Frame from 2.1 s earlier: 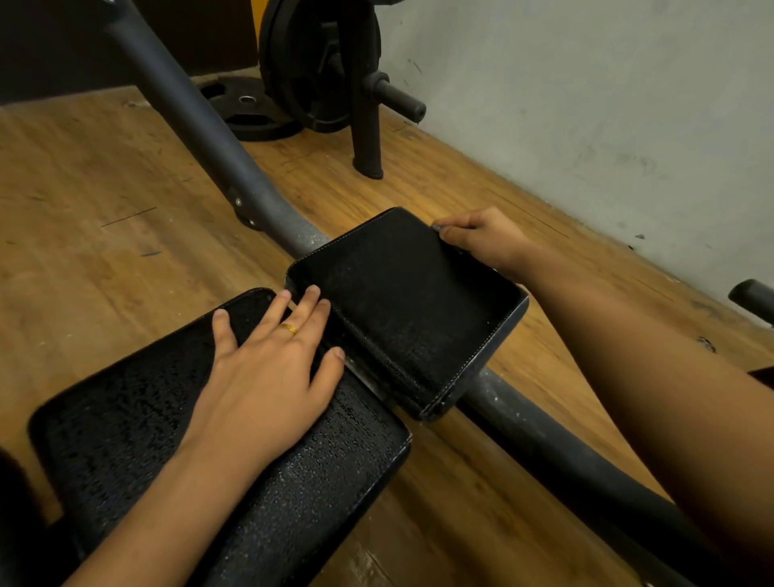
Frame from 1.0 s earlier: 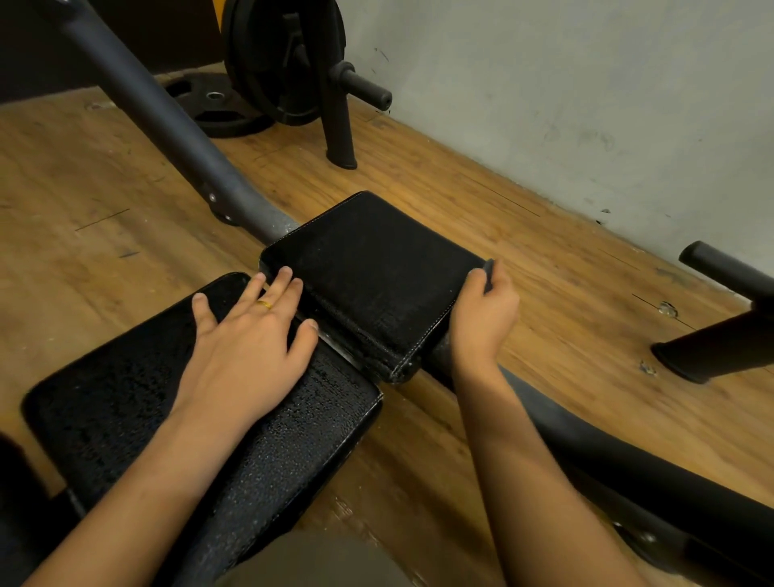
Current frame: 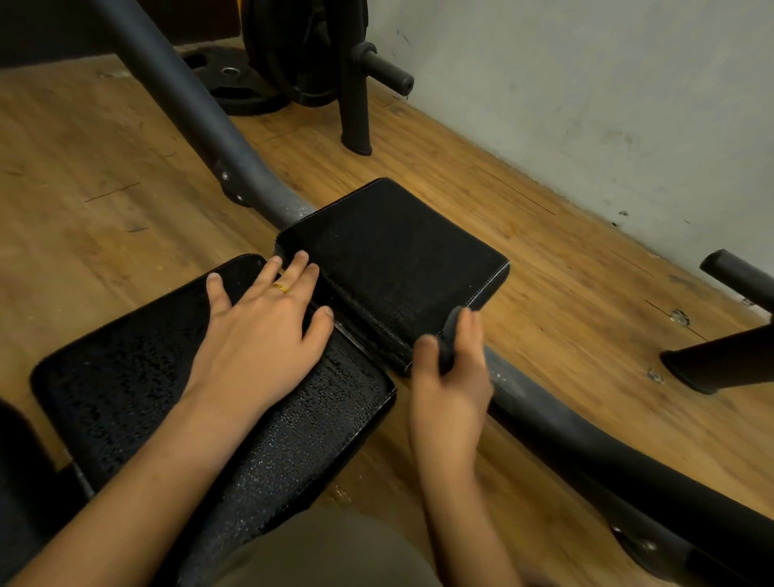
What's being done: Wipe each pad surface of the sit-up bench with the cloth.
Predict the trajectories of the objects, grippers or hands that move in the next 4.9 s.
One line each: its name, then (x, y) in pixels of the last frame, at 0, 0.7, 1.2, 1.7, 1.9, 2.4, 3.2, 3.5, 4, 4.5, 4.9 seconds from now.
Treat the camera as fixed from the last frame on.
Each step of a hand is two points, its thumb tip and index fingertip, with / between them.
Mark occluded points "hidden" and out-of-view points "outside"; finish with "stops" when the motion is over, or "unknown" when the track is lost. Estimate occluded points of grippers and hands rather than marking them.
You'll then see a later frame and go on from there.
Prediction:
small blue-gray cloth: (447, 336) (384, 151) (368, 172) (302, 205) (323, 194) (300, 210) (19, 364) (191, 275) (121, 313) outside outside
left hand: (327, 301)/(313, 258) (293, 324)/(281, 289) (297, 330)/(284, 299) (298, 328)/(282, 297) (298, 328)/(285, 297) (296, 327)/(284, 295) outside outside outside outside outside
right hand: (434, 330)/(452, 307) (367, 159)/(364, 143) (365, 184)/(349, 181) (300, 221)/(285, 227) (317, 210)/(302, 219) (299, 217)/(286, 225) outside (179, 283)/(156, 294) (112, 318)/(88, 332) outside outside

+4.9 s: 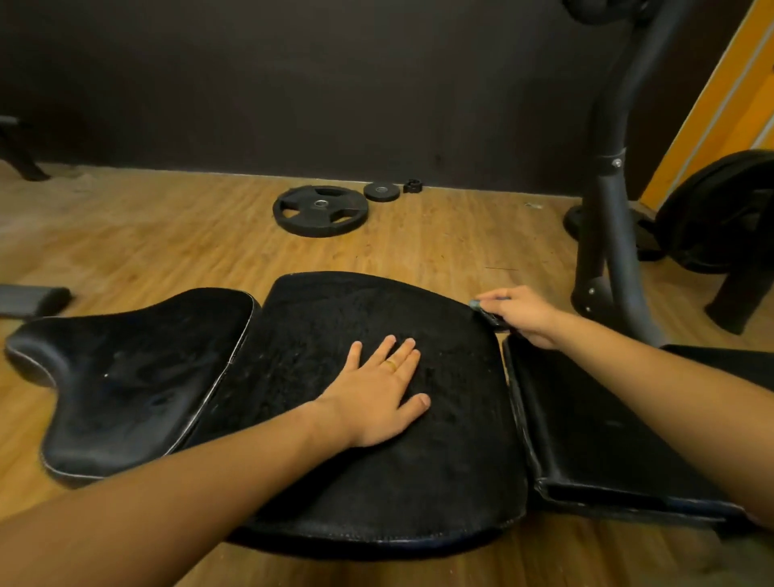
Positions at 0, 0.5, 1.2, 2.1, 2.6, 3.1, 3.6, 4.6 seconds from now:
small blue-gray cloth: (490, 313) (444, 292) (397, 277) (448, 294) (477, 307) (269, 258) (224, 285) (70, 312)
left hand: (429, 393)/(417, 345) (316, 342)/(324, 308) (308, 332)/(325, 307) (309, 330)/(326, 309) (263, 337)/(282, 310) (120, 348)/(147, 317) (121, 347)/(146, 311) (120, 349)/(142, 318)
right hand: (481, 303)/(475, 302) (436, 290)/(423, 287) (393, 280)/(378, 276) (437, 294)/(424, 287) (470, 303)/(460, 302) (267, 252)/(261, 248) (219, 284)/(205, 287) (57, 311)/(38, 312)

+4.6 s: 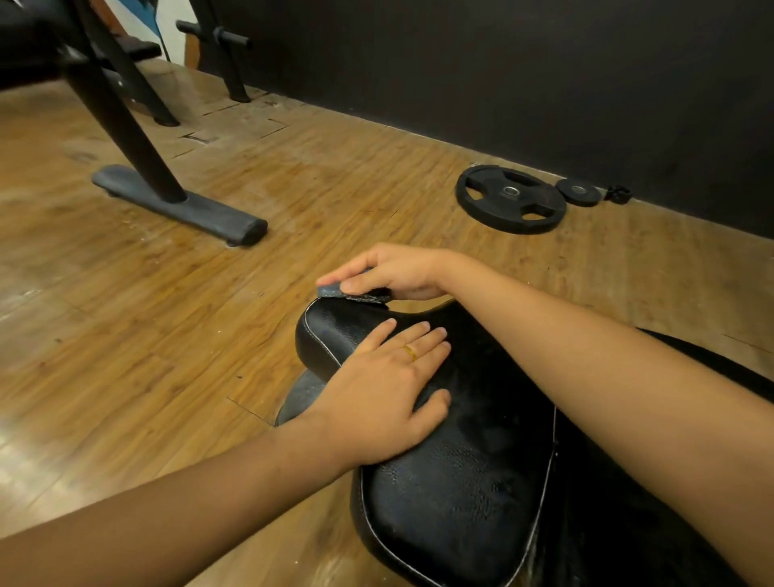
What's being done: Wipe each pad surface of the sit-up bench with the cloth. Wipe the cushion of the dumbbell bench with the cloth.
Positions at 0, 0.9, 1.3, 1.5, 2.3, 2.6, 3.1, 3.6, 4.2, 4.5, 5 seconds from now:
small blue-gray cloth: (353, 293) (440, 302) (518, 305) (528, 309) (446, 415) outside outside hidden hidden hidden hidden
left hand: (448, 387)/(450, 337) (394, 384)/(405, 337) (439, 359)/(426, 316) (445, 356)/(428, 309) (368, 551)/(343, 477) outside unknown
right hand: (345, 290)/(321, 283) (431, 304)/(414, 313) (504, 305)/(480, 300) (514, 310)/(495, 302) (444, 421)/(425, 389) (323, 569)/(299, 543) unknown

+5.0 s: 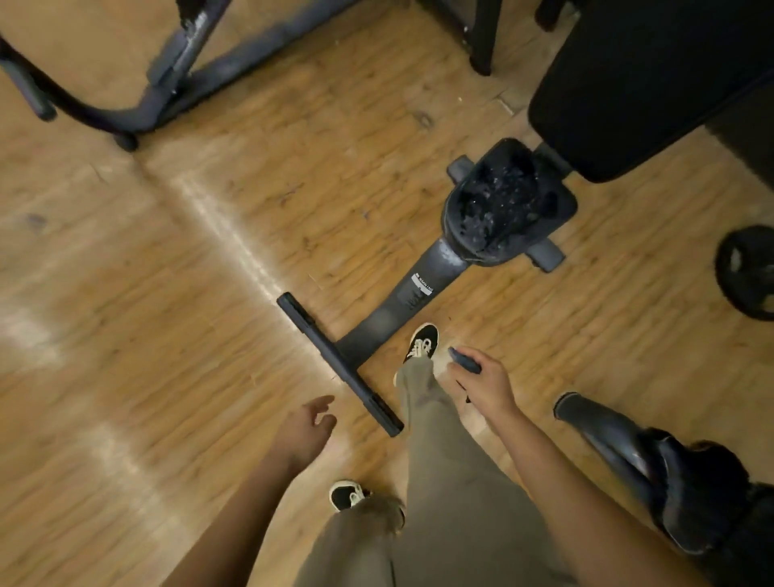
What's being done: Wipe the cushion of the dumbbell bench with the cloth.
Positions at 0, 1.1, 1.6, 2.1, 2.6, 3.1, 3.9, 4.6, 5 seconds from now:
small blue-gray cloth: (464, 362) (556, 212) (547, 197) (545, 201) (570, 201) (568, 201) (560, 208) (531, 229) (537, 224)
left hand: (331, 418)/(333, 401) (499, 195)/(507, 182) (511, 191)/(522, 179) (506, 191)/(522, 178) stops
right hand: (447, 367)/(451, 351) (549, 210)/(560, 208) (540, 204)/(547, 192) (540, 201)/(548, 189) (568, 205)/(575, 197) (565, 205)/(570, 202) (560, 211)/(568, 204) (527, 233)/(535, 229) (535, 229)/(541, 227)

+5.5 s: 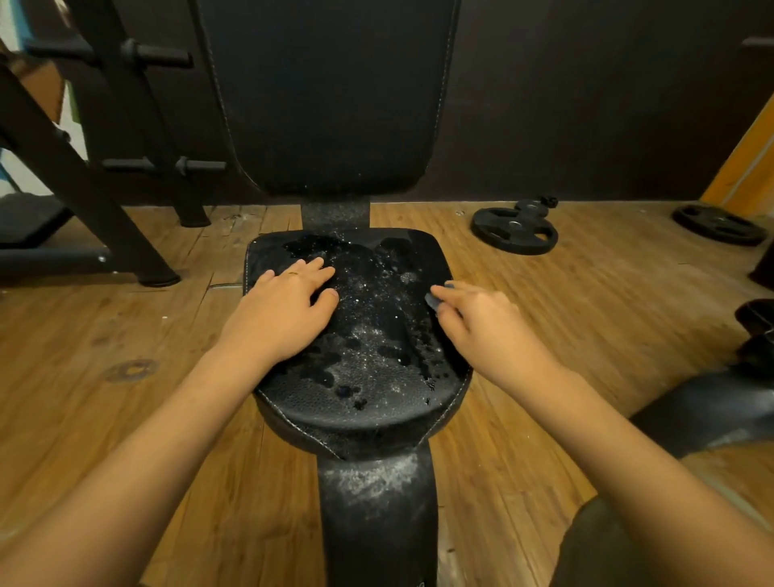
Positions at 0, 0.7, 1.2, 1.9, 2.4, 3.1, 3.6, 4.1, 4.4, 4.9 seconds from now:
small blue-gray cloth: (434, 300) (332, 414) (360, 398) (331, 404) (301, 377) (292, 393) (254, 334) (253, 314) (248, 268) (241, 273)
left hand: (334, 286)/(332, 259) (334, 287)/(332, 260) (332, 287)/(332, 260) (322, 386)/(318, 334) (351, 386)/(307, 322) (306, 372)/(291, 327) (274, 325)/(265, 298) (262, 310)/(264, 284) (261, 265)/(262, 248) (261, 269)/(264, 254)
right hand: (442, 302)/(432, 285) (353, 460)/(319, 411) (375, 432)/(349, 397) (344, 434)/(348, 296) (401, 285)/(406, 252) (403, 284)/(403, 259) (402, 284)/(401, 259) (404, 289)/(395, 259) stops

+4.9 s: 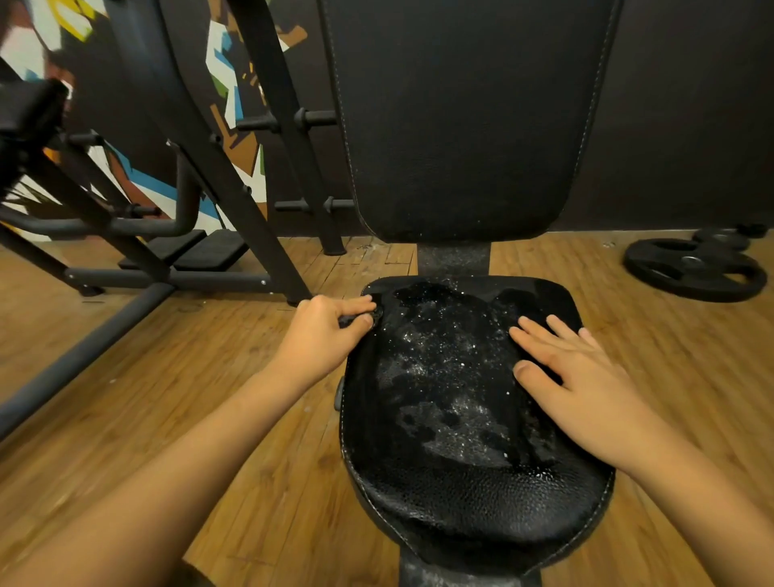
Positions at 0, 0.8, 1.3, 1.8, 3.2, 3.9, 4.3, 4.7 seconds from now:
small blue-gray cloth: (351, 320) (397, 269) (477, 270) (493, 274) (374, 334) (372, 336) (374, 339) (381, 348)
left hand: (369, 317)/(374, 301) (411, 278)/(426, 269) (487, 277)/(504, 270) (504, 284)/(523, 276) (384, 329)/(393, 294) (381, 328)/(394, 306) (385, 331)/(397, 312) (391, 341)/(401, 323)

